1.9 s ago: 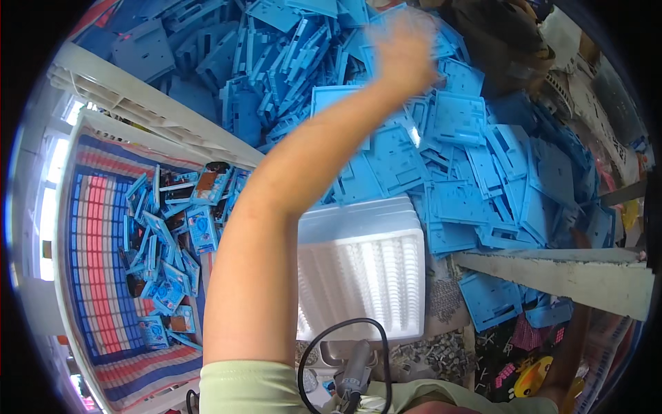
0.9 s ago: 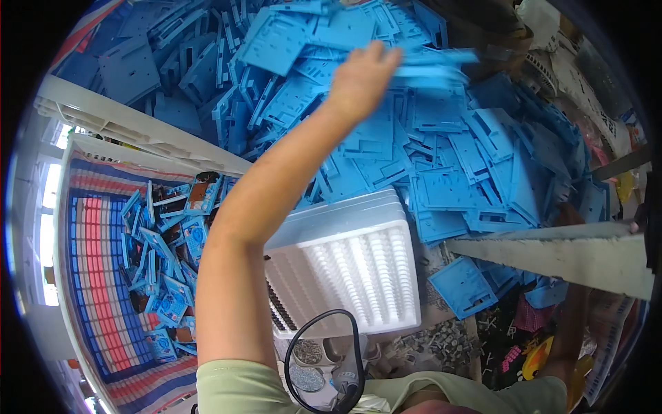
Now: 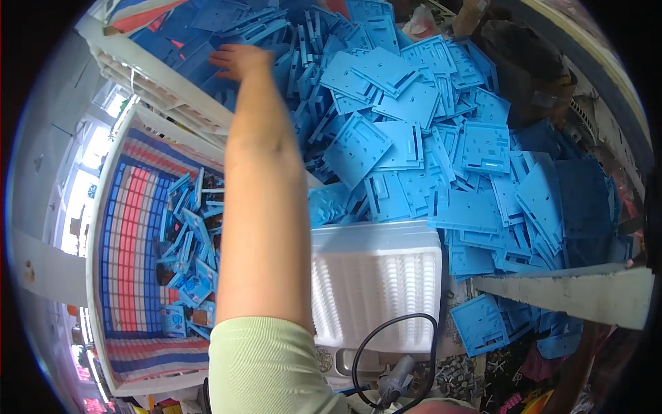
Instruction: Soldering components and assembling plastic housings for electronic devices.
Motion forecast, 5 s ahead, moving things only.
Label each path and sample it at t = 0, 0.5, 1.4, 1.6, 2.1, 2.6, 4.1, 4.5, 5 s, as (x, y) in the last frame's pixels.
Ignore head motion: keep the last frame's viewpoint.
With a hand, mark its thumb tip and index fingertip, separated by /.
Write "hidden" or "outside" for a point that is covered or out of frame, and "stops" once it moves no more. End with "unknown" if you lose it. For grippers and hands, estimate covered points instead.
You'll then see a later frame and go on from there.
stack of blue plastic panels: hidden (297, 41) (440, 89) (565, 157) hidden hidden hidden hidden hidden
bunch of blue plastic panels: hidden hidden hidden hidden hidden (444, 117) (514, 133) (498, 140) (495, 132)
left hand: (275, 51)/(226, 43) (286, 79)/(266, 64) (447, 129)/(447, 114) (541, 198)/(552, 192) (454, 124)/(431, 83) (442, 115)/(403, 102) (526, 157)/(513, 134) (559, 196)/(554, 173) (533, 169)/(534, 155)
right hand: (555, 317)/(563, 303) (557, 315)/(565, 302) (577, 272)/(585, 260) (576, 277)/(584, 266) (594, 284)/(603, 271) (593, 288)/(603, 275) (581, 299)/(592, 284) (558, 330)/(575, 308) (538, 350)/(543, 330)

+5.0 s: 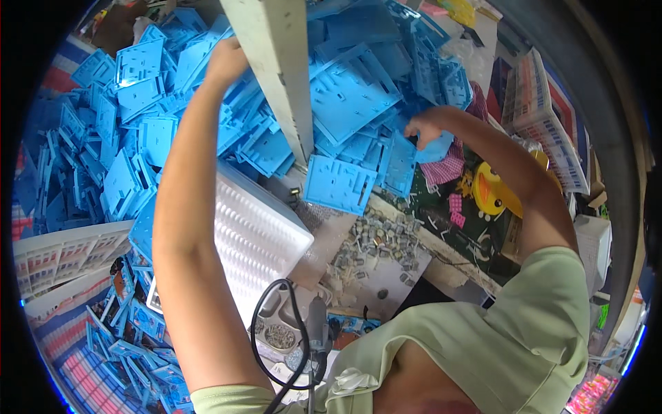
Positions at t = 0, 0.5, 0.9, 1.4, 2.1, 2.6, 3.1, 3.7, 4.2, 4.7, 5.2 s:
blue plastic panel: hidden (356, 140) (356, 155) (433, 106) hidden hidden hidden hidden hidden hidden hidden
blue plastic panel: hidden hidden hidden hidden (113, 169) (116, 87) hidden hidden hidden hidden hidden
left hand: (254, 47)/(252, 39) (148, 114)/(134, 131) (204, 86)/(165, 101) (281, 51)/(276, 36) (144, 197)/(137, 152) (118, 107)/(103, 91) (308, 80)/(322, 40) (154, 161)/(129, 142) (144, 145)/(131, 135) outside (360, 85)/(395, 42)
right hand: (418, 152)/(407, 137) (401, 120)/(413, 121) (373, 144)/(380, 118) (451, 83)/(446, 73) (443, 64)/(436, 64) (443, 65)/(435, 65) (448, 91)/(447, 79) (459, 88)/(455, 77) (457, 82)/(453, 74) (440, 76)/(441, 70) (456, 73)/(451, 72)

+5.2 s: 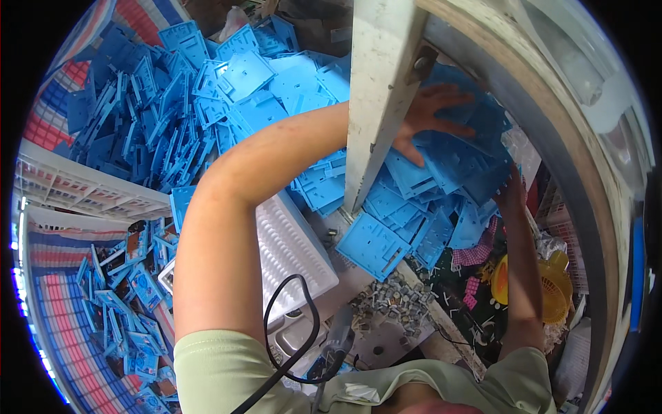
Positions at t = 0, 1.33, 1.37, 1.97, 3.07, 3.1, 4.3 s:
blue plastic back cover: hidden (465, 169) (470, 179) (542, 303) (438, 364) (424, 372) (368, 333)
left hand: (428, 161)/(470, 131) (97, 324)/(85, 307) (103, 340)/(91, 325) (429, 317)/(427, 296) (353, 384)/(353, 361) (340, 399)/(350, 373) (347, 386)/(346, 385)
right hand: (510, 167)/(506, 164) (481, 188)/(486, 166) (488, 195)/(495, 173) (528, 313)/(528, 304) (425, 369)/(427, 363) (412, 376)/(413, 371) (394, 337)/(388, 332)

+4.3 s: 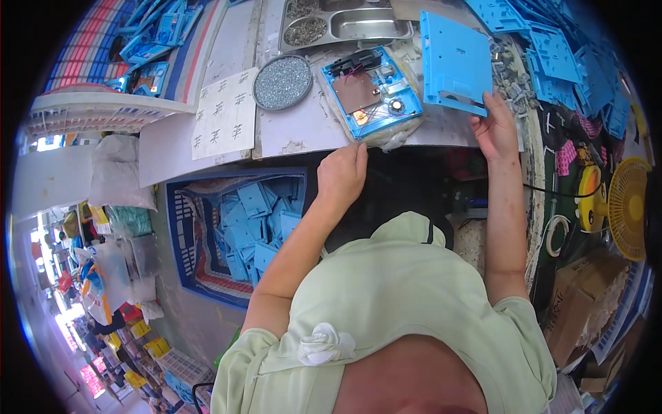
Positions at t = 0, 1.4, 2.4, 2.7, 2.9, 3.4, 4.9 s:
blue plastic back cover: (456, 62) (395, 77) (339, 46) (318, 33) (351, 40) (372, 78) (359, 85)
left hand: (364, 147)/(359, 158) (351, 169)/(342, 184) (313, 14)/outside (287, 16)/(285, 14) (326, 28)/(323, 28) (358, 90)/(328, 56) (284, 90)/(279, 96)
right hand: (486, 94)/(479, 84) (444, 99)/(438, 89) outside (387, 27)/(390, 0) (400, 45)/(405, 18) (416, 103)/(417, 80) (297, 74)/(295, 69)

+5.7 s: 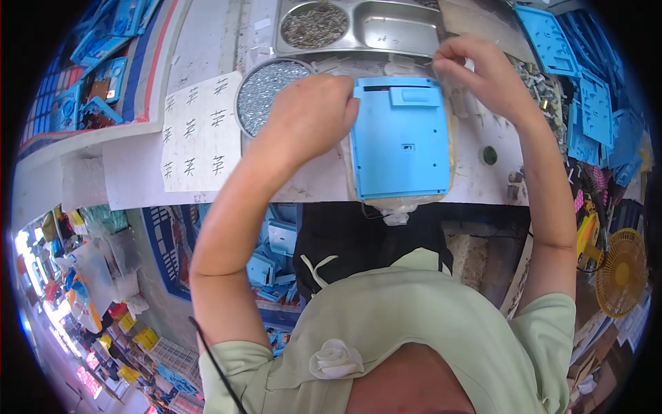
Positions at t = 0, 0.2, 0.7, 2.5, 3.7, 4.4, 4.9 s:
gray electric screwdriver: hidden hidden hidden hidden (590, 232) (549, 245) (542, 214)
left hand: (354, 100)/(338, 102) (354, 102)/(338, 104) (282, 104)/(274, 103) (273, 96)/(268, 95) (423, 201)/(423, 191) (400, 166)/(390, 166) (401, 167)/(391, 168)
right hand: (434, 65)/(437, 59) (437, 79)/(439, 72) (446, 91)/(448, 86) unknown

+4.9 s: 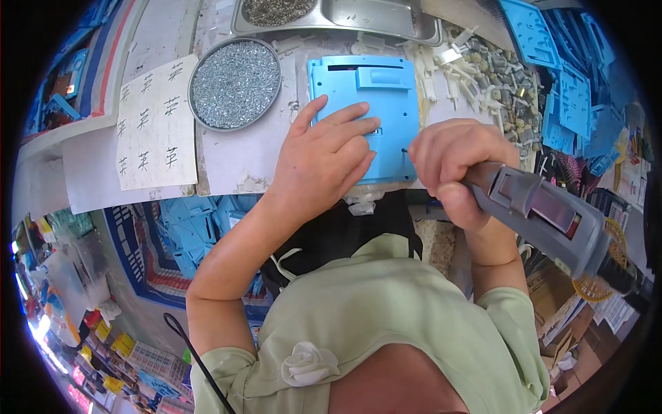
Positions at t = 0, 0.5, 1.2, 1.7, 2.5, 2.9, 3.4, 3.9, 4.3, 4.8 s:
gray electric screwdriver: (530, 209) (538, 135) (509, 12) (517, 84) outside outside outside (430, 165) (425, 107) (399, 196)
left hand: (366, 154)/(355, 156) (365, 158)/(354, 160) (367, 158)/(355, 161) (342, 147)/(343, 136) (247, 84)/(241, 91) (255, 88)/(244, 94) (287, 117)/(279, 108) (310, 149)/(307, 143) (284, 170)/(273, 153) (313, 170)/(295, 150)
right hand: (440, 194)/(456, 173) (449, 127)/(455, 115) (458, 20)/(428, 5) (531, 173)/(454, 77) outside/(307, 1) (325, 14)/(337, 28) (447, 62)/outside (429, 261)/(329, 129) (308, 150)/(314, 112) (339, 212)/(302, 141)

